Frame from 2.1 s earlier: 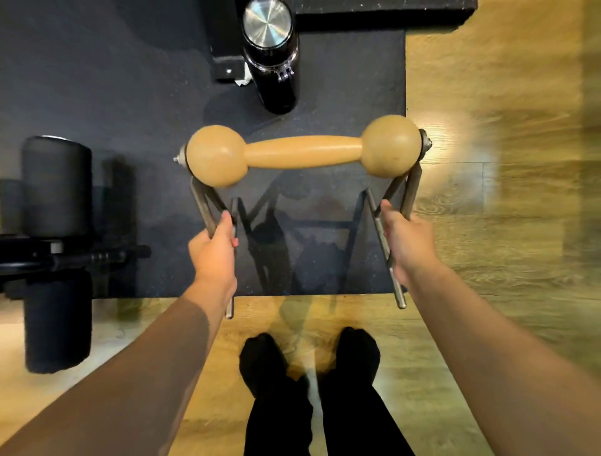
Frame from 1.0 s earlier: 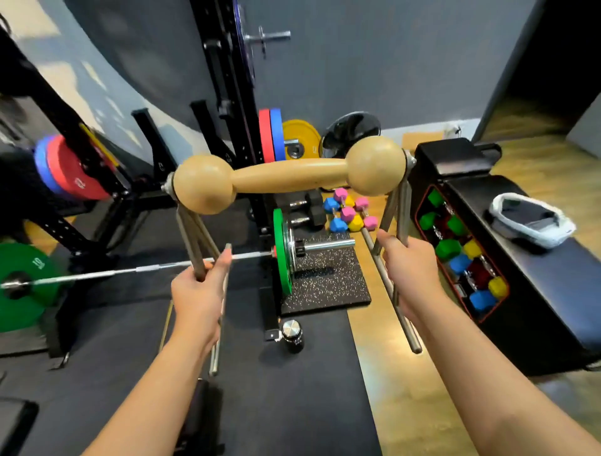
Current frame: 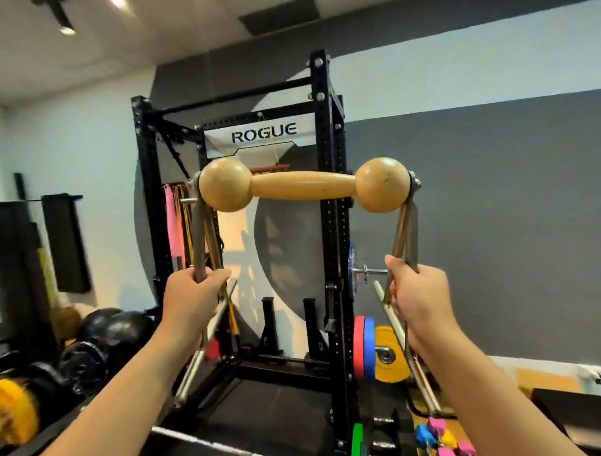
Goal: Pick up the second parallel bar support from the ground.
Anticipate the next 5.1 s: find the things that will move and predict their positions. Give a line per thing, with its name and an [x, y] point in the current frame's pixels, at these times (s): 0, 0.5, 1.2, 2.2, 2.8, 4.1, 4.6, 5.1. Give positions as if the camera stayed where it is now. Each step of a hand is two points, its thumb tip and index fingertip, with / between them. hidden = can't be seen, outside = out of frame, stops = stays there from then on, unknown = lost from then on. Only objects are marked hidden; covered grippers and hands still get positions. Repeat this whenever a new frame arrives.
wooden-handled parallel bar support with metal legs: [303, 185] [208, 183] outside hidden hidden hidden hidden outside
left hand: [225, 272]/[213, 287] [96, 301]/[76, 341] unknown
right hand: [388, 257]/[399, 279] [301, 255]/[318, 275] outside unknown

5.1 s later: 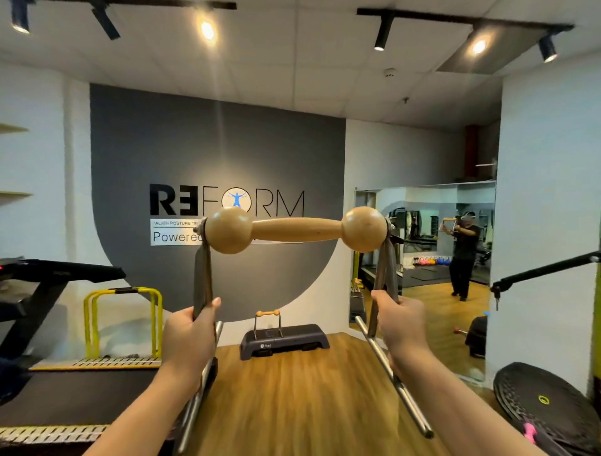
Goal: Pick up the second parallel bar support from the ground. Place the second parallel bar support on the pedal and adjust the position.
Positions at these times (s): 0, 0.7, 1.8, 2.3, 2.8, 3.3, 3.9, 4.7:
wooden-handled parallel bar support with metal legs: [297, 229] [314, 220] [313, 224] [311, 226] [309, 229] [307, 233] [306, 248] [301, 279]
left hand: [214, 298]/[215, 328] [276, 250]/[278, 261] [293, 241]/[294, 246] [293, 240]/[293, 243] [295, 240]/[295, 243] [293, 243]/[292, 246] [294, 255]/[295, 258] [292, 286]/[293, 288]
right hand: [374, 290]/[372, 313] [348, 252]/[349, 258] [332, 241]/[331, 245] [326, 239]/[325, 242] [323, 240]/[323, 242] [317, 242]/[318, 246] [317, 256]/[317, 259] [313, 286]/[313, 287]

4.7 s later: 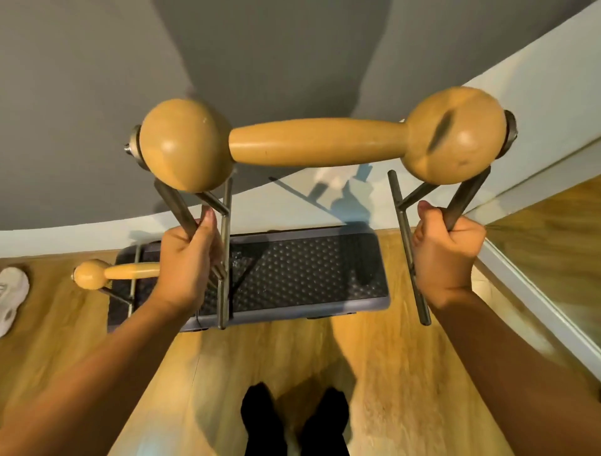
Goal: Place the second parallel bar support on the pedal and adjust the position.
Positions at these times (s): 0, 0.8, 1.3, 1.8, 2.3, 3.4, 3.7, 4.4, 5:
wooden-handled parallel bar support with metal legs: [317, 142] [301, 222] [304, 236] [307, 246] [307, 256] [302, 260] stops
left hand: [212, 208]/[216, 251] [249, 253]/[254, 256] [254, 256]/[250, 271] [259, 265]/[251, 279] [260, 273]/[261, 281] [246, 302]/[249, 297] [219, 295]/[217, 262] [157, 297]/[146, 238] [159, 291]/[158, 241]
right hand: [420, 205]/[411, 233] [357, 251]/[352, 266] [349, 256]/[345, 270] [351, 262]/[351, 277] [346, 272]/[346, 283] [308, 293]/[309, 290] [275, 269]/[290, 222] [259, 281]/[270, 216] [268, 283]/[271, 225]

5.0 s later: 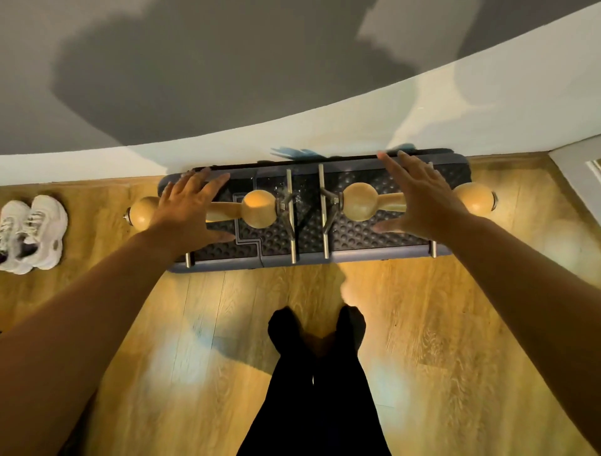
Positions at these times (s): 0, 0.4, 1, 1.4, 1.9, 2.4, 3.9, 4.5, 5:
wooden-handled parallel bar support with metal legs: [206, 212] [206, 212] [204, 217] [228, 211] [244, 205] [243, 206] [245, 204] stops
left hand: [235, 237]/[225, 173] [239, 232]/[237, 191] [238, 230]/[224, 225] [250, 223]/[246, 220] [262, 218]/[259, 217] [263, 220]/[259, 217] [262, 215]/[260, 212] [274, 236]/[269, 170] [265, 181]/[259, 140]
right hand: [373, 231]/[381, 154] [378, 230]/[371, 167] [386, 214]/[390, 212] [390, 211]/[395, 209] [388, 214]/[390, 211] [385, 213]/[389, 210] [382, 203]/[389, 202] [387, 223]/[382, 165] [360, 181]/[367, 131]

